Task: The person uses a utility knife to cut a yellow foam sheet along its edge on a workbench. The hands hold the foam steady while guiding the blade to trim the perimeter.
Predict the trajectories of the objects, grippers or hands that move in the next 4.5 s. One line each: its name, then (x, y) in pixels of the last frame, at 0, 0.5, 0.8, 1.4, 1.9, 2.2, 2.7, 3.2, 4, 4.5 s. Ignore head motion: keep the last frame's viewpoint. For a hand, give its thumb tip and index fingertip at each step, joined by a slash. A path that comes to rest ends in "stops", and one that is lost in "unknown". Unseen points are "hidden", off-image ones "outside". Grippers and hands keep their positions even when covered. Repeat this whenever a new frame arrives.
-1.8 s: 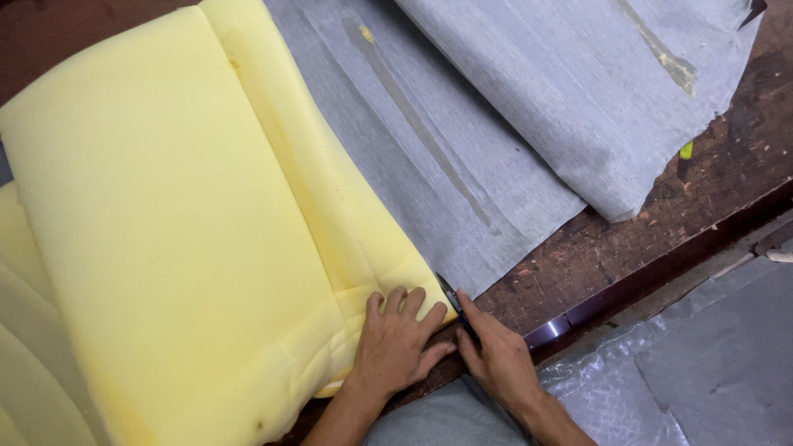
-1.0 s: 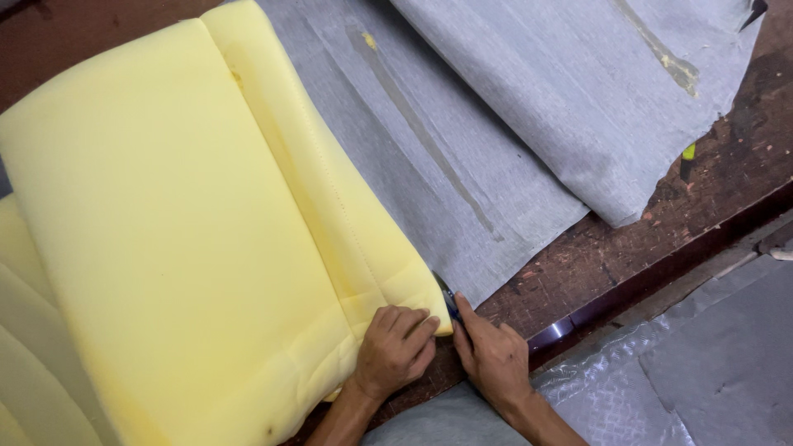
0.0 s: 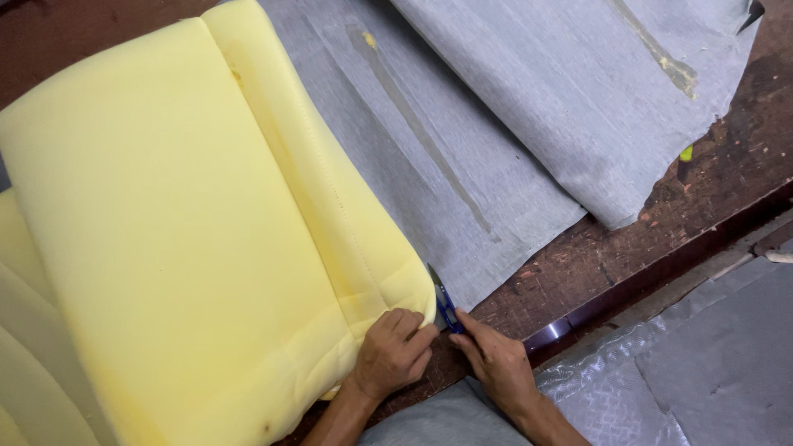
yellow foam sheet: (202, 227) (202, 230) (202, 231) (195, 241) (201, 235) (200, 233) (212, 234) (198, 232) (182, 239) (173, 242)
blue-handled cutter: (444, 301) (437, 291) (437, 290) (425, 286) (404, 241) (384, 203) (364, 168) (359, 175) (372, 204) (355, 182)
left hand: (428, 344)/(432, 329) (416, 340)/(411, 329) (418, 308)/(398, 288) (418, 325)/(414, 308) (410, 331)/(407, 314) (395, 337)/(390, 321) (392, 346)/(385, 332) (395, 259)/(370, 225) (342, 217)/(332, 209) (336, 229)/(333, 220)
right hand: (452, 339)/(459, 310) (443, 322)/(451, 294) (438, 319)/(450, 277) (431, 321)/(437, 272) (420, 283)/(419, 237) (399, 244)/(397, 201) (376, 202)/(375, 160) (377, 211)/(368, 169) (380, 228)/(383, 193) (359, 205)/(365, 170)

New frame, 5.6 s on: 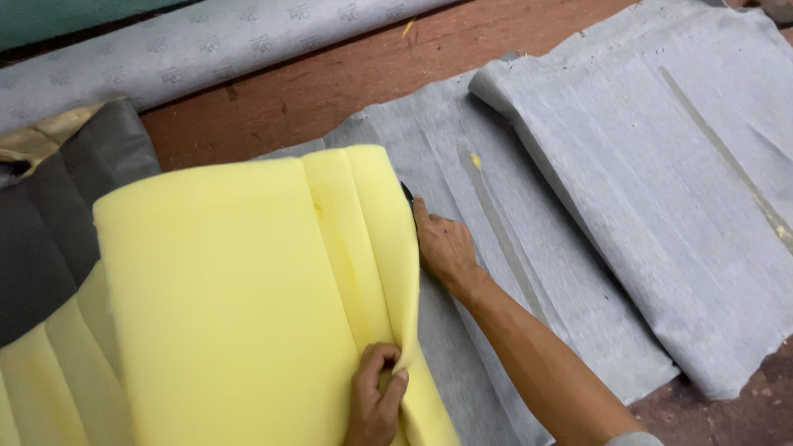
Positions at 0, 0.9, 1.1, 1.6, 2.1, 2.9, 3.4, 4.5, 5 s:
yellow foam sheet: (258, 310) (243, 304) (246, 305) (247, 305) (258, 311) (266, 306) (241, 312) (247, 302) (249, 303)
blue-handled cutter: (409, 197) (396, 195) (397, 195) (398, 186) (395, 172) (394, 172) (396, 191) (389, 178) (388, 178)
left hand: (401, 373)/(398, 361) (360, 387)/(365, 366) (362, 386)/(369, 364) (365, 389)/(372, 371) (371, 396)/(376, 379) (427, 228)/(400, 178) (352, 241)/(359, 220) stops
right hand: (418, 226)/(421, 195) (397, 213)/(407, 185) (397, 213)/(406, 185) (396, 204)/(409, 177) (407, 201)/(407, 173) (392, 215)/(400, 193) (398, 209)/(404, 176) (390, 198)/(398, 169) (391, 198)/(399, 170)

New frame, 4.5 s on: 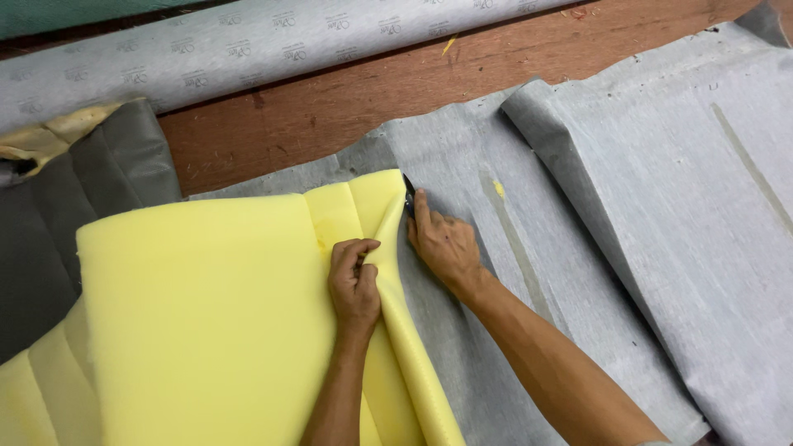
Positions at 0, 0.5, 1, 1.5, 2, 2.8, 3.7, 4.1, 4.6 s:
left hand: (368, 268)/(377, 245) (367, 267)/(376, 245) (403, 247)/(396, 230) (379, 233)/(385, 216) (385, 234)/(389, 217) (376, 233)/(379, 217) (365, 230)/(366, 216) stops
right hand: (411, 220)/(421, 191) (411, 221)/(421, 192) (418, 224)/(426, 195) (416, 231)/(419, 188) (404, 220)/(415, 178) (409, 220)/(417, 182) (409, 226)/(418, 188) (410, 222)/(416, 183) (406, 215)/(414, 176)

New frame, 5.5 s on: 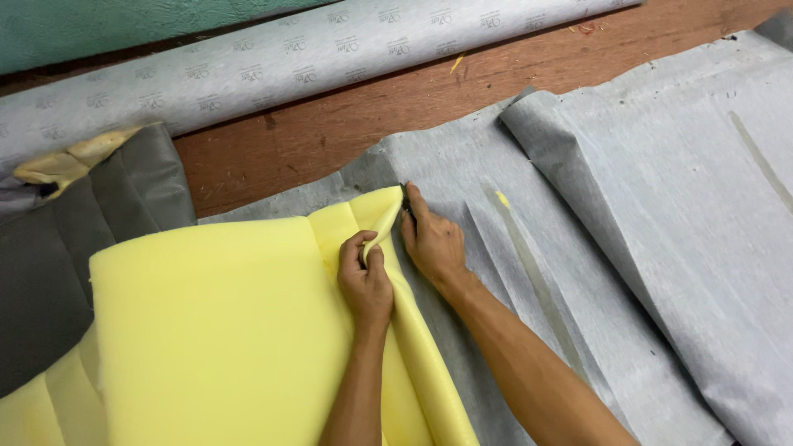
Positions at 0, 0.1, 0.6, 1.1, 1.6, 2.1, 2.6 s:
blue-handled cutter: (406, 202) (405, 201) (406, 205) (407, 207) (413, 217) (416, 216) (404, 205)
left hand: (373, 249)/(374, 235) (374, 249)/(373, 235) (364, 247)/(363, 236) (361, 249)/(360, 238) (359, 250)/(356, 240) (358, 250)/(356, 241) (365, 256)/(364, 244)
right hand: (404, 216)/(411, 183) (403, 215)/(410, 182) (406, 217)/(410, 186) (406, 220)/(412, 187) (412, 230)/(415, 196) (417, 233)/(418, 196) (407, 223)/(406, 188)

